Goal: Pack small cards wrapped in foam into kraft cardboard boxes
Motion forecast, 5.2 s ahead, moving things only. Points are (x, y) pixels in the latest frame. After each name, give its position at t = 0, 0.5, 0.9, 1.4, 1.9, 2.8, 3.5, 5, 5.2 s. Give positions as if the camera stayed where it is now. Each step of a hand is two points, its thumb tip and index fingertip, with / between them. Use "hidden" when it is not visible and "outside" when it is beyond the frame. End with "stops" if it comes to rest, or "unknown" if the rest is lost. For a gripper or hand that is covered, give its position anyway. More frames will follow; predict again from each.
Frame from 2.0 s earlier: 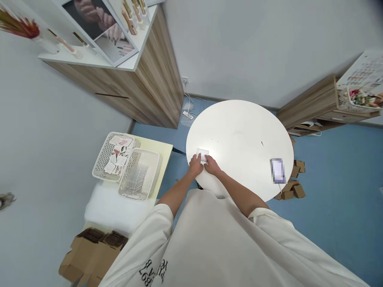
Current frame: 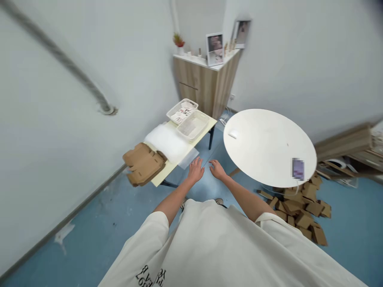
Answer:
kraft cardboard box: (143, 163) (143, 163) (145, 163) (145, 162) (145, 166) (187, 133) (265, 145) (260, 146) (260, 146)
left hand: (203, 168)/(203, 160) (149, 179)/(148, 173) (143, 181)/(141, 178) (137, 179)/(140, 177) (128, 179)/(133, 175) (177, 151)/(178, 138) (257, 152)/(268, 144) (256, 151)/(259, 149) (255, 152)/(259, 149)
right hand: (211, 167)/(209, 162) (165, 173)/(163, 169) (157, 173)/(154, 171) (152, 171)/(148, 166) (144, 166)/(143, 166) (193, 137)/(188, 132) (277, 150)/(272, 144) (266, 152)/(264, 153) (275, 146)/(273, 146)

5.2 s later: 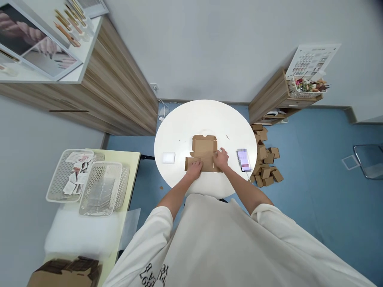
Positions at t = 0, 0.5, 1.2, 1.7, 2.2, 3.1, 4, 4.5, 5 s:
left hand: (200, 172)/(203, 163) (199, 171)/(204, 163) (191, 171)/(195, 160) (192, 170)/(195, 161) (195, 173)/(198, 166) (197, 172)/(199, 162) stops
right hand: (215, 155)/(215, 153) (219, 151)/(216, 154) (208, 172)/(208, 156) (207, 172)/(208, 156) (208, 174)/(208, 156) (208, 173)/(208, 157) (220, 170)/(223, 156) (210, 171)/(212, 166) (209, 173)/(210, 165)

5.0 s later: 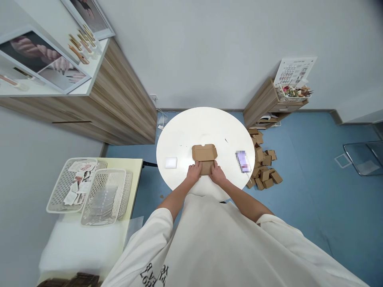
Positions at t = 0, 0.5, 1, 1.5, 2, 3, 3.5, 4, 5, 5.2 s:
white foam-wrapped card packet: (171, 163) (171, 163) (171, 162) (190, 165) (208, 167) (209, 166) (209, 166) hidden hidden hidden
left hand: (199, 176)/(202, 163) (189, 166)/(188, 159) (171, 163)/(165, 162) (188, 165)/(184, 165) (205, 169)/(205, 165) (194, 153)/(194, 154) (191, 148)/(197, 152) (197, 169)/(197, 165) (195, 162)/(196, 158) (195, 160)/(195, 156)
right hand: (211, 175)/(212, 167) (214, 174)/(210, 161) (213, 174)/(209, 161) (213, 174)/(210, 161) (214, 174)/(211, 162) (218, 151)/(217, 151) (225, 149)/(217, 150) (214, 167)/(214, 164) (215, 161)/(214, 155) (216, 160)/(214, 154)

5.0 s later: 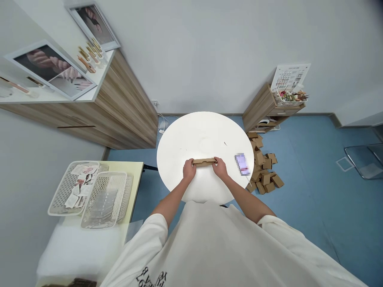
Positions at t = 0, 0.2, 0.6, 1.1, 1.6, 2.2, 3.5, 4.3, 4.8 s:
kraft cardboard box: (205, 162) (204, 161) (204, 160) (203, 160) (205, 160) (203, 160) (205, 166) (285, 160) (284, 164)
left hand: (195, 165)/(195, 161) (194, 163)/(195, 159) (194, 162)/(196, 157) (195, 167)/(195, 157) (194, 166)/(195, 156) (193, 164)/(195, 160) (199, 174)/(196, 163) (274, 172)/(273, 158) (263, 170)/(261, 157)
right hand: (214, 163)/(213, 158) (215, 163)/(213, 157) (215, 161)/(212, 156) (210, 166)/(212, 155) (214, 161)/(213, 156) (214, 161)/(211, 161) (213, 174)/(215, 166) (289, 171)/(294, 164) (280, 172)/(279, 164)

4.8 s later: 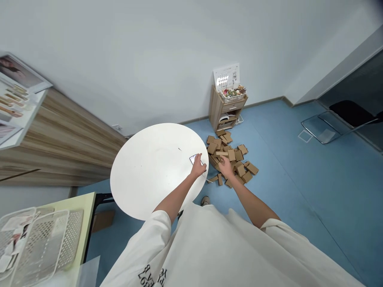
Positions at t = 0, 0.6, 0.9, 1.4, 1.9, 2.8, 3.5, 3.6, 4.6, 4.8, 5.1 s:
small clear plastic case: hidden hidden hidden hidden hidden (34, 248) (41, 221) (64, 207) (153, 188) stops
left hand: (205, 165)/(202, 154) (178, 175)/(172, 164) (154, 186)/(148, 176) (91, 221)/(88, 210) (23, 262)/(23, 250) (25, 263)/(25, 245) (36, 232)/(28, 220) (59, 218)/(56, 204) (150, 198)/(150, 193) (152, 198)/(152, 192) (148, 197)/(149, 190)
right hand: (219, 162)/(220, 155) (194, 165)/(194, 159) (169, 174)/(167, 168) (101, 208)/(100, 203) (37, 244)/(34, 243) (40, 241)/(43, 240) (48, 213)/(51, 211) (70, 200)/(73, 199) (159, 188)/(155, 184) (159, 191)/(156, 187) (158, 193)/(157, 186)

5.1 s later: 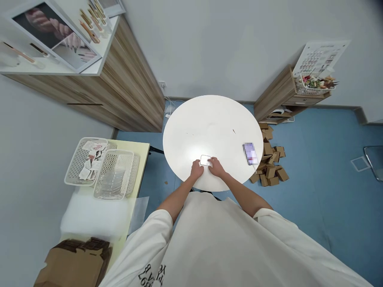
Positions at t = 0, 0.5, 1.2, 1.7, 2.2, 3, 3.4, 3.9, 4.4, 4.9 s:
left hand: (202, 168)/(201, 161) (200, 172)/(201, 162) (199, 160)/(199, 159) (198, 164)/(200, 163) (199, 164)/(200, 159) (201, 160)/(201, 158) (200, 165)/(197, 157) (201, 169)/(200, 161) (191, 165)/(191, 159) (146, 171)/(146, 166)
right hand: (210, 167)/(208, 160) (208, 172)/(207, 163) (207, 162)/(205, 163) (208, 166)/(207, 167) (207, 165)/(207, 160) (209, 164)/(207, 165) (210, 161)/(208, 158) (210, 165)/(208, 162) (206, 160)/(203, 157) (160, 164)/(155, 163)

